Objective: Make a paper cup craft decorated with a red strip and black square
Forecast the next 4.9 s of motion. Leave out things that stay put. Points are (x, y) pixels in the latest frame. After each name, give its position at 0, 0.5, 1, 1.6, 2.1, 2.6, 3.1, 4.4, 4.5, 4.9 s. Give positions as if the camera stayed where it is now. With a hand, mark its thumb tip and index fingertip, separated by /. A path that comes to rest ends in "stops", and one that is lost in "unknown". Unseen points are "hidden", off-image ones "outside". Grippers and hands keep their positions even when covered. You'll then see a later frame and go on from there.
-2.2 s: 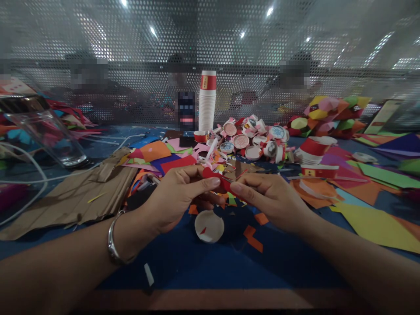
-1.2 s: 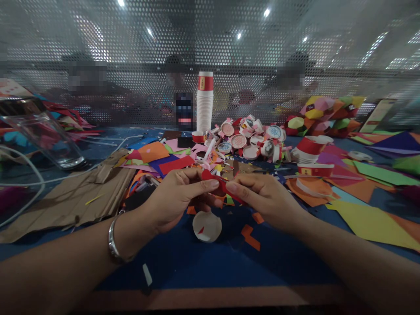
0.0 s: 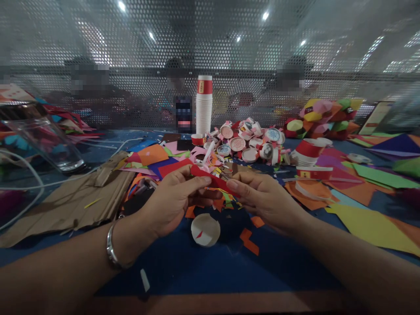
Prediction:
red paper strip: (214, 179) (212, 181) (217, 172) (228, 161) (226, 162) (226, 163) stops
small metal thread snips: hidden (231, 174) (238, 169) (254, 163) (251, 160) (249, 161) (249, 162) (248, 165) stops
left hand: (214, 178)/(209, 179) (211, 184)/(200, 178) (201, 169)/(194, 161) (204, 203)/(212, 202) (203, 234)/(206, 235) (202, 236)/(205, 235) (201, 231)/(203, 236) (206, 184)/(202, 177) (204, 183)/(201, 176) (213, 178)/(207, 172)
right hand: (223, 180)/(233, 194) (224, 186)/(226, 186) (230, 179)/(233, 180) (238, 172)/(248, 170) (237, 173)/(248, 172) (235, 174)/(246, 172) (236, 174)/(246, 173) (234, 174)/(243, 174) (234, 173)/(244, 175) (234, 174)/(240, 174)

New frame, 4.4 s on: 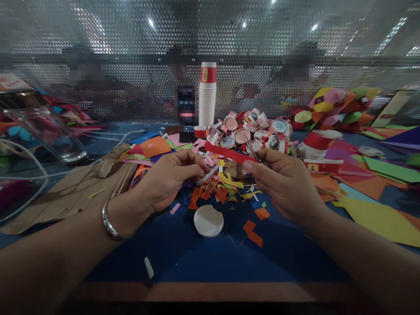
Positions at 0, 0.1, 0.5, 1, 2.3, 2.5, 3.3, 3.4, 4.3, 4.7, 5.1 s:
red paper strip: (228, 154) (228, 154) (227, 156) (224, 174) (219, 170) (218, 169) (212, 166) (212, 168) (210, 170) stops
small metal thread snips: (253, 155) (253, 155) (252, 157) (241, 165) (236, 170) (235, 172) (235, 175) (235, 175) (236, 180) stops
left hand: (209, 175)/(205, 168) (207, 174)/(204, 167) (216, 169)/(210, 163) (220, 178)/(213, 169) (211, 168)/(208, 174) (211, 167)/(209, 172) (211, 165)/(208, 168) (211, 167)/(209, 169) (210, 170)/(208, 172) stops
right hand: (238, 165)/(248, 165) (239, 164)/(248, 166) (238, 164)/(244, 165) (230, 176)/(235, 179) (231, 173)/(249, 192) (232, 172)/(250, 194) (225, 181)/(245, 192) (225, 183)/(245, 195) (225, 186)/(240, 197) (226, 185)/(245, 198) (226, 186)/(243, 200)

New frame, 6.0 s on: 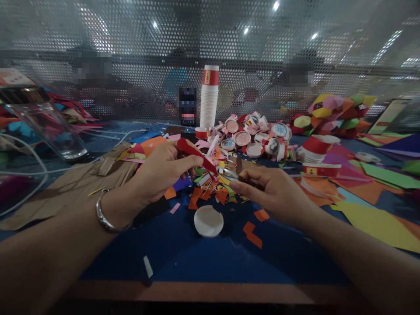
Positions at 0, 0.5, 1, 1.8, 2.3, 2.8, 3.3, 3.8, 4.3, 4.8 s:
red paper strip: (198, 155) (211, 170) (215, 168) (219, 167) (216, 168) (211, 165) (221, 170) (222, 175) (203, 172) (197, 178)
small metal thread snips: (234, 176) (233, 174) (237, 173) (239, 173) (237, 174) (228, 179) (231, 180) (234, 181) (236, 182) (245, 196)
left hand: (206, 160)/(203, 163) (225, 183)/(224, 184) (236, 198)/(228, 186) (224, 197)/(219, 198) (230, 173)/(217, 173) (214, 172)/(211, 160) (222, 185)/(229, 162) (219, 188)/(233, 166) (208, 177)/(213, 159) (197, 195)/(203, 176)
right hand: (229, 182)/(247, 196) (222, 184)/(230, 189) (223, 182)/(227, 184) (221, 184)/(231, 187) (218, 187)/(226, 188) (229, 172)/(228, 188) (227, 177)/(240, 197) (227, 180)/(246, 200) (227, 182)/(245, 199) (236, 198)/(247, 203)

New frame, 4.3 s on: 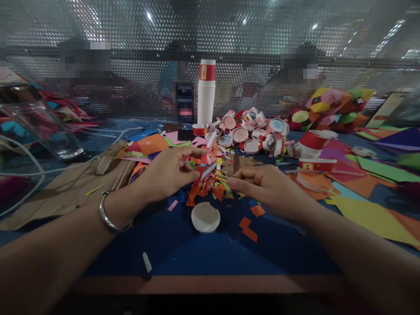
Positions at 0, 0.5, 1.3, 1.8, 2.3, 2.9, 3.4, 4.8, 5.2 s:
red paper strip: (199, 170) (193, 177) (197, 169) (199, 164) (196, 162) (239, 229) (232, 236) (225, 227) (225, 227)
small metal thread snips: (232, 179) (241, 194) (237, 210) (242, 213) stops
pointed red paper piece: hidden (186, 203) (183, 213) stops
pen with clear barrel: hidden hidden hidden hidden (263, 143) (264, 223) (266, 237) (285, 242) (280, 240)
left hand: (204, 175)/(209, 157) (193, 193)/(200, 174) (197, 163)/(197, 160) (201, 170)/(189, 166) (201, 172)/(197, 170) (215, 253)/(252, 235) (227, 270)/(242, 244) (242, 303)/(259, 277) (243, 298)/(258, 271)
right hand: (223, 180)/(241, 196) (232, 195)/(243, 199) (238, 213)/(245, 213) (263, 168)/(261, 171) (269, 150)/(258, 137) (279, 197)/(265, 194) (270, 216)/(259, 213) (244, 223)/(244, 233) (242, 223)/(242, 231)

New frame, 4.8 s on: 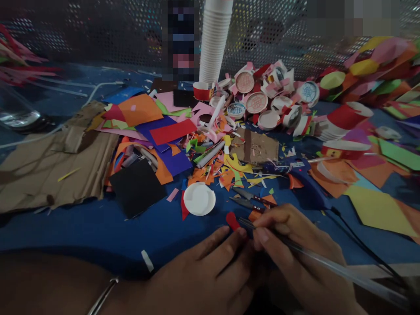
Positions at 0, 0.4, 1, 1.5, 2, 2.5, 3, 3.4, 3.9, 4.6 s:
pen with clear barrel: (312, 255) (304, 251) (301, 251) (298, 251) (299, 253) (297, 255) (300, 251) stops
left hand: (248, 296)/(264, 269) (250, 294)/(265, 265) (248, 295)/(262, 262) (243, 292)/(257, 258) (246, 289)/(257, 260) (245, 289)/(252, 257) (243, 293)/(255, 260) (243, 292)/(254, 260) stops
right hand: (258, 224)/(256, 233) (255, 223)/(254, 229) (253, 222)/(250, 228) (253, 224)/(249, 231) (251, 225)/(247, 232) (249, 227)/(246, 235) (255, 225)/(251, 230) (252, 225)/(250, 233) (253, 223)/(250, 233) (253, 221)/(251, 231)

